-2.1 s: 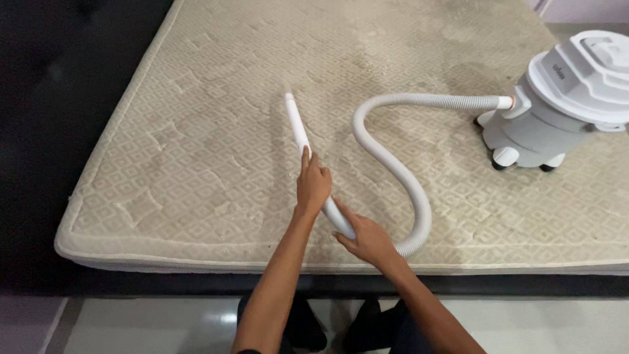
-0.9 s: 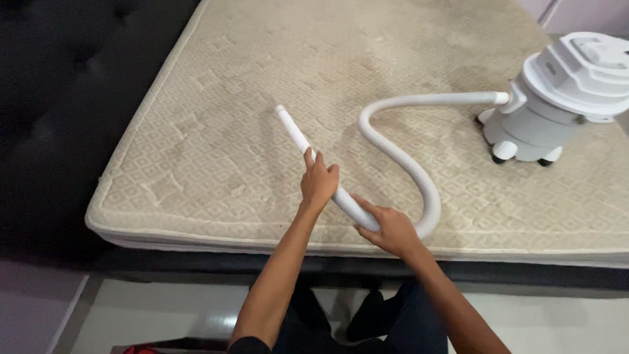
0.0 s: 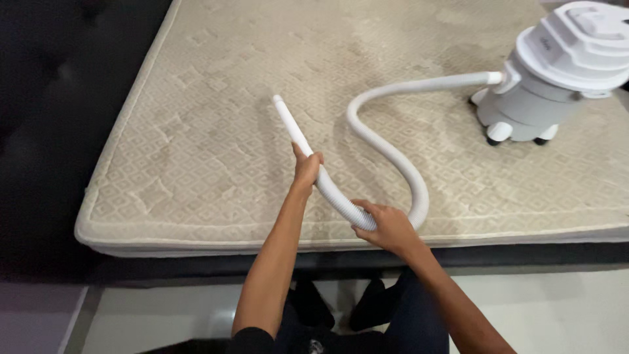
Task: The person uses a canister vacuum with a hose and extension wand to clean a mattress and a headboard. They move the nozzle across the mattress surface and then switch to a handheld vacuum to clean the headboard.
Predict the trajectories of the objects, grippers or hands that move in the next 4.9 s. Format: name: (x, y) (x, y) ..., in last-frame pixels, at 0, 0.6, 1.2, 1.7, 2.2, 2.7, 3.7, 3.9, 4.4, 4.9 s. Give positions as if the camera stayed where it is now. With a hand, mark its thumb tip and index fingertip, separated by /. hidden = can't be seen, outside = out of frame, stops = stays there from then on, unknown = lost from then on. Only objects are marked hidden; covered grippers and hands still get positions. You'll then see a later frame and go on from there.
white vacuum hose with wand: (336, 198) (342, 212) (331, 205) (338, 217) (332, 216) (317, 206) (323, 215) (324, 211) (312, 205) (316, 201)
left hand: (321, 158)/(291, 140) (338, 159)/(322, 141) (323, 154)/(309, 138) (330, 167)/(313, 147) (324, 171)/(307, 149) (309, 159)/(294, 138) (311, 169)/(291, 149) (310, 166)/(291, 147) (298, 161)/(280, 141) (301, 159)/(281, 140)
right hand: (354, 229)/(352, 201) (355, 248)/(351, 194) (342, 231)/(332, 188) (334, 256)/(343, 195) (329, 237)/(329, 194) (311, 222)/(316, 177) (329, 243)/(322, 192) (326, 234)/(322, 188) (308, 220)/(307, 180) (313, 218)/(309, 177)

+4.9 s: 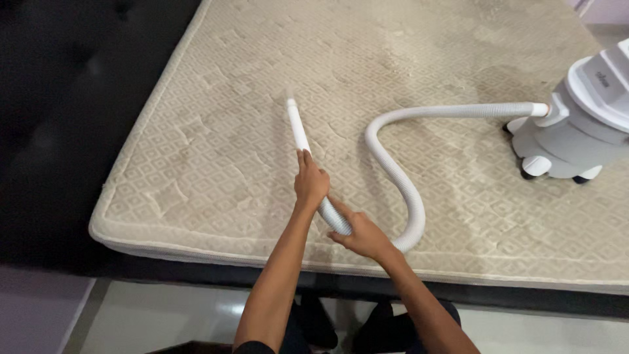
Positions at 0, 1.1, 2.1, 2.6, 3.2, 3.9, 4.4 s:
white vacuum hose with wand: (333, 216) (339, 219) (339, 222) (335, 230) (337, 226) (334, 228) (336, 236)
left hand: (321, 170)/(303, 149) (333, 174)/(321, 150) (332, 171)/(321, 152) (334, 177)/(323, 161) (330, 178)/(318, 157) (324, 176)/(312, 154) (327, 181)/(312, 160)
right hand: (330, 237)/(330, 192) (337, 241)/(343, 202) (339, 251)/(342, 209) (333, 264)/(338, 215) (331, 244)/(337, 203) (329, 246)/(330, 203) (332, 262)/(333, 213)

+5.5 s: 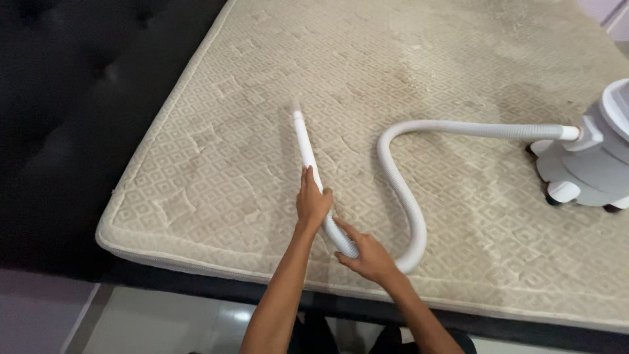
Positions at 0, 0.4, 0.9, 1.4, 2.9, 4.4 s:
white vacuum hose with wand: (338, 237) (358, 250) (394, 260) (324, 250) (338, 247) (342, 257)
left hand: (327, 188)/(307, 164) (346, 202)/(314, 178) (370, 208)/(362, 211) (292, 203)/(289, 206) (322, 200)/(309, 181) (337, 201)/(328, 177)
right hand: (337, 257)/(335, 215) (375, 287)/(362, 241) (426, 301)/(405, 256) (345, 280)/(331, 244) (347, 276)/(339, 237) (401, 218)/(410, 210)

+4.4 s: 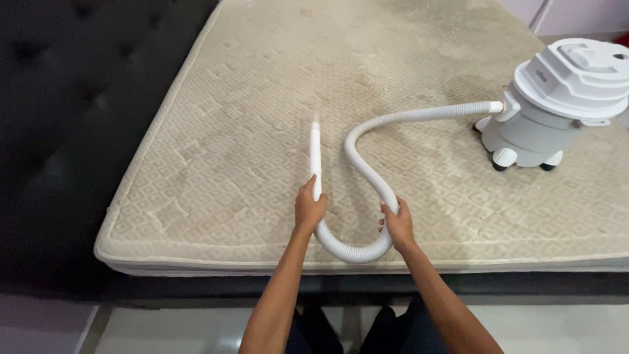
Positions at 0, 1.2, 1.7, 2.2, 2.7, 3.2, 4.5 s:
white vacuum hose with wand: (334, 246) (332, 258) (333, 260) (331, 256) (338, 252) (341, 260) (344, 231)
left hand: (323, 194)/(313, 175) (319, 201)/(311, 182) (321, 206)/(309, 183) (317, 201)/(305, 181) (327, 195)/(312, 172) (332, 206)/(322, 182) (331, 167)/(320, 151)
right hand: (383, 203)/(390, 197) (377, 220)/(388, 204) (386, 217)/(397, 201) (379, 213)/(391, 199) (382, 212)/(384, 215) (407, 210)/(408, 210) (389, 185)/(389, 189)

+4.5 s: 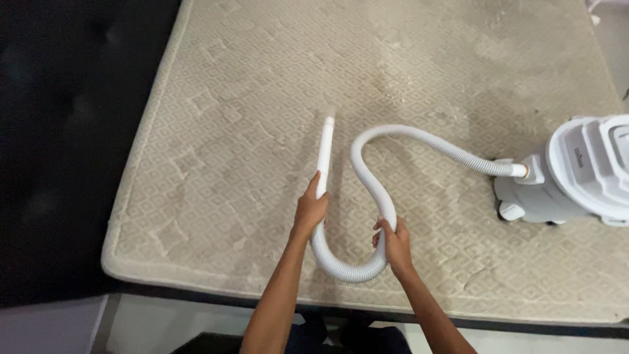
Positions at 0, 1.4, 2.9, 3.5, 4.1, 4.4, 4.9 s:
white vacuum hose with wand: (328, 262) (268, 221) (218, 190) (218, 202) (202, 207) (204, 189) (189, 194)
left hand: (325, 195)/(316, 171) (278, 166)/(275, 149) (227, 147)/(223, 133) (225, 156)/(220, 140) (209, 162)/(205, 145) (210, 146)/(203, 131) (196, 153)/(195, 138)
right hand: (382, 219)/(381, 220) (263, 242)/(270, 216) (199, 198)/(213, 198) (209, 221)/(220, 204) (188, 220)/(207, 215) (188, 198)/(207, 192) (178, 206)/(195, 197)

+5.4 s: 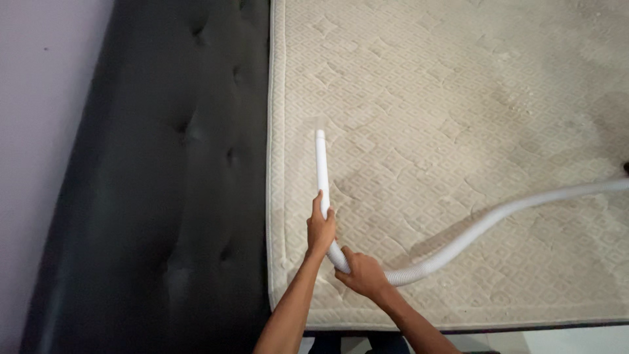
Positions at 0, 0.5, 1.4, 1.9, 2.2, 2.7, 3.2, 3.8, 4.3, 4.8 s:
white vacuum hose with wand: (337, 257) (327, 218) (336, 268) (351, 261) (363, 268) (365, 268) (354, 246) (329, 198) (336, 176) (361, 209)
left hand: (331, 209)/(320, 192) (322, 175)/(312, 159) (327, 222)/(314, 204) (340, 215)/(325, 198) (358, 221)/(346, 201) (353, 221)/(339, 204) (342, 202)/(330, 185) (321, 158)/(309, 144) (330, 136)/(314, 119) (365, 170)/(356, 149)
right hand: (338, 272)/(345, 259) (326, 232)/(333, 218) (335, 280)/(340, 265) (349, 274)/(358, 264) (362, 281)/(368, 270) (363, 280)/(368, 266) (355, 260)/(360, 248) (322, 208)/(337, 204) (331, 180)/(343, 186) (355, 213)/(365, 221)

